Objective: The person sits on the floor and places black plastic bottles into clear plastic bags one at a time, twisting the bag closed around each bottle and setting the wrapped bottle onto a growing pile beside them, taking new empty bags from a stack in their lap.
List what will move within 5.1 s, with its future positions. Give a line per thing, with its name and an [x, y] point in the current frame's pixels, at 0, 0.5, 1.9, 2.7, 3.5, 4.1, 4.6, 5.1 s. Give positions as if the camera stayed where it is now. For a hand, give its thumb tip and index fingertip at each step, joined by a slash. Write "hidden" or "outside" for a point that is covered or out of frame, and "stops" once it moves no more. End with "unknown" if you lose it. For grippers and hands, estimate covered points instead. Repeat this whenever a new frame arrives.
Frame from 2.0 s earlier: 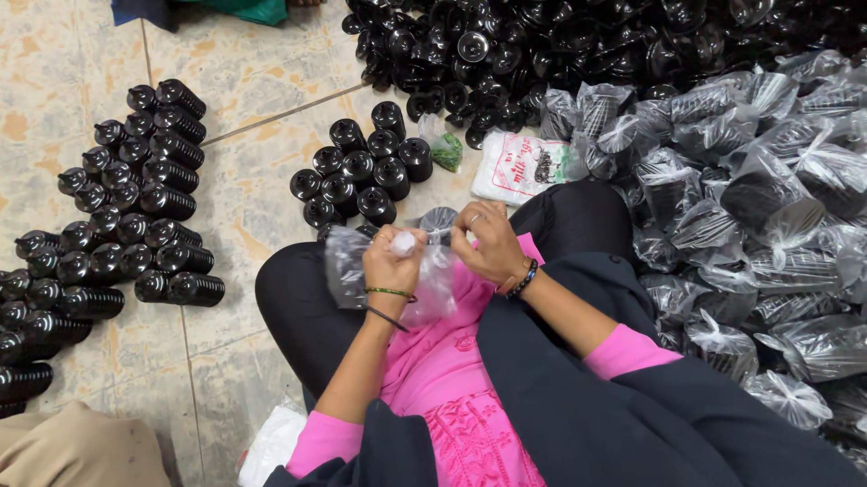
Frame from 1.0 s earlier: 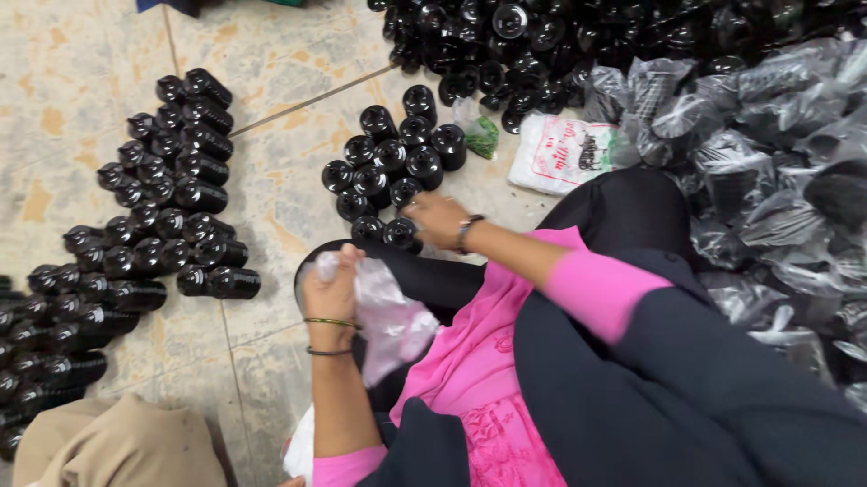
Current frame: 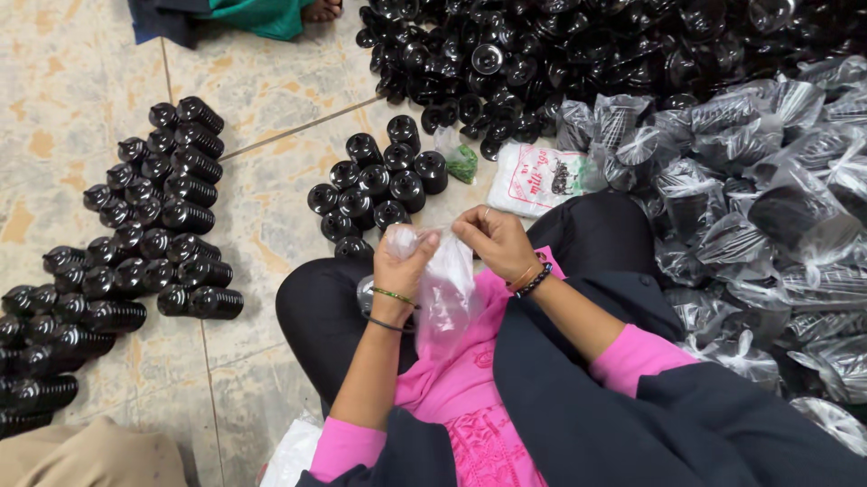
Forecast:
bunch of clear plastic bags: [406, 281] [406, 283] [468, 282] [408, 298] [442, 308] [430, 303] [439, 313] [416, 302]
black ribbed plastic bottle: hidden hidden [461, 226] [488, 265] [481, 276] [460, 269] [448, 254] [445, 245]
clear plastic bag: [448, 287] [456, 302] [460, 230] [486, 265] [477, 270] [457, 266] [446, 252] [445, 243]
left hand: [432, 237]/[424, 236] [441, 240]/[445, 247] [443, 227]/[431, 227] [434, 241]/[434, 240] [460, 255]/[447, 256] [448, 250]/[438, 254] [441, 248]/[438, 249] [422, 244]/[413, 250]
right hand: [456, 228]/[454, 230] [467, 218]/[465, 227] [475, 237]/[478, 234] [498, 221]/[495, 220] [465, 242]/[458, 235] [459, 264]/[458, 260] [459, 253]/[458, 243] [474, 231]/[477, 230]

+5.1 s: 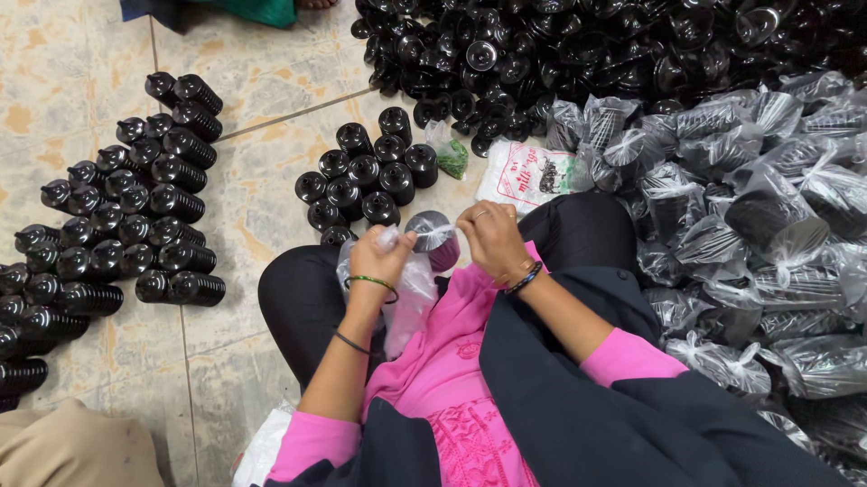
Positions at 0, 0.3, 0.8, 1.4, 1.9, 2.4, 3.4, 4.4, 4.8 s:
bunch of clear plastic bags: [401, 295] [415, 306] [379, 248] [357, 256] [430, 289] [410, 291] [404, 289] [423, 322] [401, 324]
black ribbed plastic bottle: [432, 238] [440, 233] [446, 255] [460, 258] [450, 231] [638, 245] hidden hidden hidden
black ribbed plastic bottle: [421, 164] [421, 164] [421, 164] [421, 164] [421, 164] [421, 164] [444, 218] [450, 228] [450, 228]
clear plastic bag: [432, 237] [437, 233] [444, 254] [457, 258] [448, 234] [636, 238] hidden hidden hidden
clear plastic bag: hidden hidden hidden hidden hidden hidden hidden [457, 298] [458, 315]
left hand: [409, 237]/[400, 243] [424, 233]/[427, 231] [436, 244]/[429, 243] [434, 254]/[437, 247] [430, 233]/[423, 237] [397, 225]/[408, 233] [386, 241]/[387, 243] [413, 275]/[428, 280] [423, 280]/[428, 282]
right hand: [461, 225]/[464, 224] [443, 251]/[442, 246] [447, 244]/[445, 237] [452, 244]/[454, 238] [454, 233]/[460, 231] [660, 185]/[656, 189] [442, 224]/[437, 210] [461, 236]/[461, 249] [470, 266]/[474, 271]

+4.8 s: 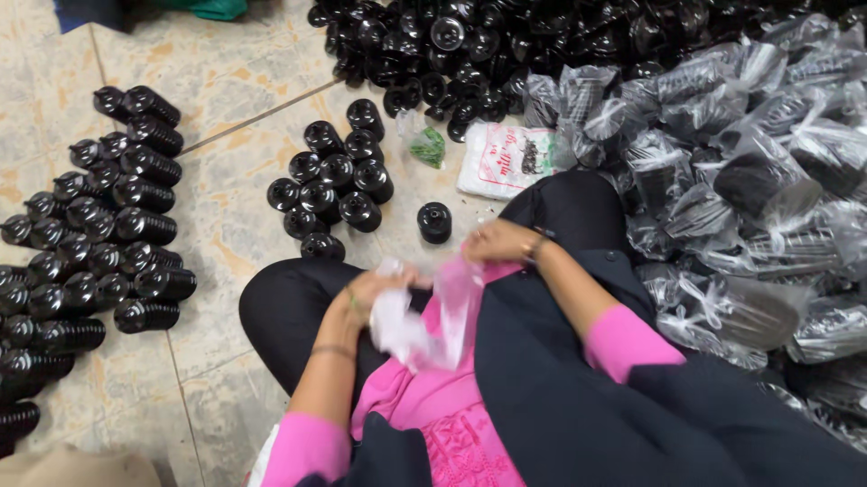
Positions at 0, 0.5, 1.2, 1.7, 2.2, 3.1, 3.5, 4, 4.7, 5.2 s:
bunch of clear plastic bags: [397, 325] [410, 271] [367, 285] [401, 309] [371, 293] [398, 311] [406, 305] [408, 299] [404, 296] [393, 290]
black ribbed plastic bottle: [435, 222] [419, 229] [433, 255] [430, 278] [434, 275] [423, 265] [415, 265] [415, 245] [426, 249] [429, 251]
clear plastic bag: [454, 308] [417, 235] [419, 243] [422, 268] [424, 267] [416, 262] [409, 262] [409, 243] [422, 249] [426, 250]
left hand: [414, 277]/[419, 279] [406, 229]/[409, 234] [373, 238]/[373, 238] [400, 237]/[399, 240] [407, 248]/[396, 249] [396, 258]/[388, 260] [396, 253]/[391, 252] [410, 243]/[412, 242] [414, 248]/[405, 251] [421, 247]/[408, 249]
right hand: [461, 257]/[465, 261] [436, 237]/[439, 240] [433, 206]/[439, 206] [415, 234]/[419, 230] [413, 250]/[416, 242] [413, 261]/[407, 248] [413, 248]/[413, 243] [424, 252]/[425, 246] [428, 262]/[427, 253] [435, 248]/[437, 243]

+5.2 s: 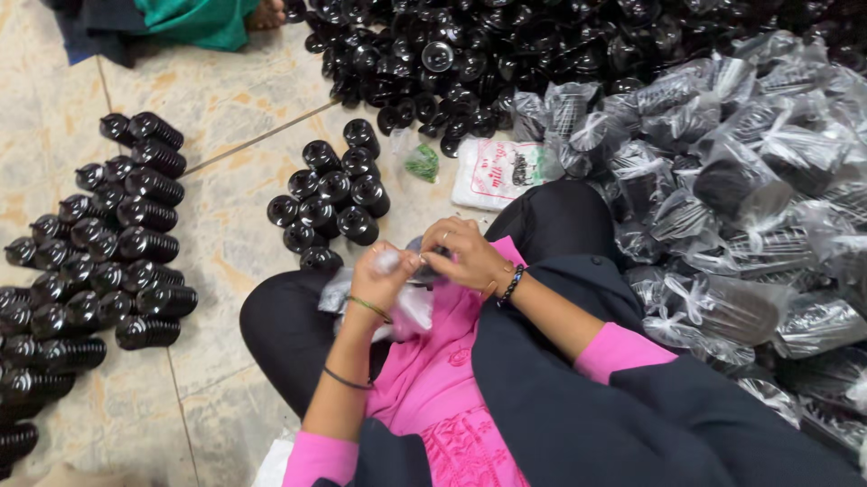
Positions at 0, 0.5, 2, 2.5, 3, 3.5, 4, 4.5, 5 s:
bunch of clear plastic bags: [390, 300] [400, 305] [390, 279] [396, 279] [364, 272] [394, 377] [435, 284] [424, 278] [420, 296]
black ribbed plastic bottle: [424, 260] [416, 243] hidden hidden hidden hidden hidden hidden hidden
black ribbed plastic bottle: [370, 195] [370, 195] [370, 195] [370, 195] [370, 195] [370, 195] [428, 241] [417, 237] [416, 241]
clear plastic bag: hidden hidden hidden [418, 268] [423, 295] [448, 330] [430, 246] [422, 242] [417, 244]
left hand: [416, 257]/[404, 260] [401, 246]/[389, 251] [387, 237]/[388, 234] [394, 238]/[391, 247] [395, 234]/[402, 261] [409, 316]/[404, 339] [419, 245]/[411, 248] [409, 245]/[402, 239] [389, 204]/[397, 200]
right hand: [430, 258]/[432, 253] [440, 240]/[445, 240] [415, 230]/[410, 210] [420, 229]/[421, 236] [421, 236]/[422, 240] [476, 298]/[477, 301] [439, 225]/[444, 225] [436, 234]/[437, 223] [419, 198]/[415, 196]

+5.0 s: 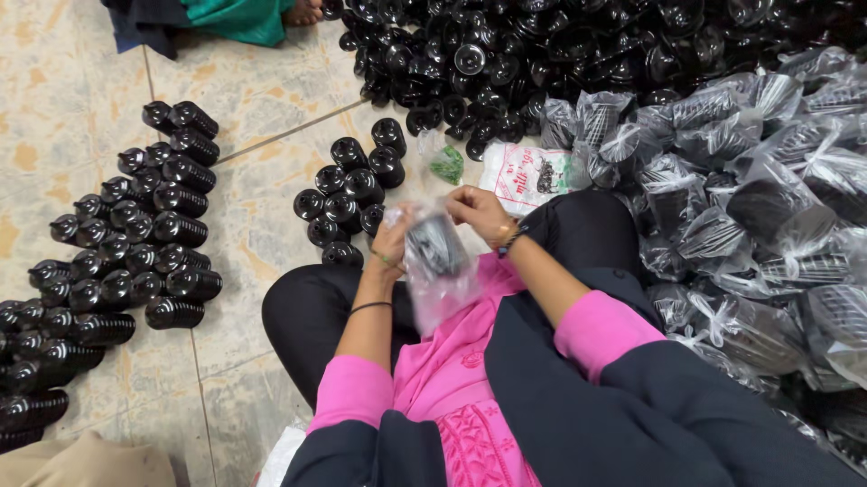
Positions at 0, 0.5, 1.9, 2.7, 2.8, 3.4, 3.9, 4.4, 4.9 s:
bunch of clear plastic bags: [436, 298] [436, 290] [373, 275] [433, 299] [421, 306] [365, 268] [359, 266] [440, 309] [415, 307]
black ribbed plastic bottle: [438, 245] [442, 246] [452, 259] [436, 242] [443, 256] [450, 265] [460, 282] [455, 261] [524, 246]
clear plastic bag: [436, 246] [438, 244] [448, 260] [435, 244] [440, 254] [447, 262] [457, 277] [450, 258] [525, 243]
left hand: [412, 204]/[420, 201] [412, 223]/[418, 229] [439, 252]/[433, 249] [421, 234]/[425, 234] [436, 243]/[438, 242] [439, 260]/[433, 256] [439, 262]/[442, 255] [433, 250]/[430, 252] [395, 233]/[409, 243]
right hand: [441, 201]/[437, 198] [467, 254]/[466, 250] [449, 256]/[449, 250] [447, 267]/[449, 264] [448, 253]/[454, 249] [454, 257]/[447, 253] [456, 252]/[454, 250] [447, 261]/[447, 249] [564, 186]/[551, 195]

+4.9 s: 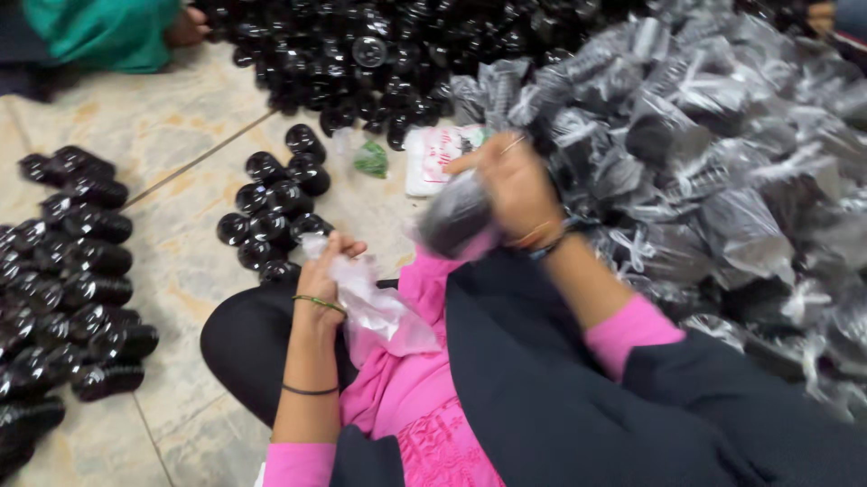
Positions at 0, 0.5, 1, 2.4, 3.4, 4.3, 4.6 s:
bunch of clear plastic bags: [373, 306] [390, 307] [372, 311] [375, 362] [401, 283] [381, 298] [394, 319]
black ribbed plastic bottle: [313, 230] [313, 230] [333, 231] [396, 234] [390, 236] [379, 236] [402, 266]
clear plastic bag: hidden hidden hidden [422, 326] [389, 240] [381, 234] [390, 252]
left hand: [335, 236]/[352, 244] [350, 264]/[359, 268] [332, 289]/[335, 287] [379, 327]/[383, 327] [376, 237]/[375, 243] [357, 236]/[358, 245] [384, 234]/[385, 238]
right hand: [480, 152]/[472, 163] [615, 189]/[621, 162] [335, 251]/[316, 224] [448, 283]/[445, 289] [397, 227]/[398, 214] [415, 224]/[418, 221] [394, 236]/[392, 231]

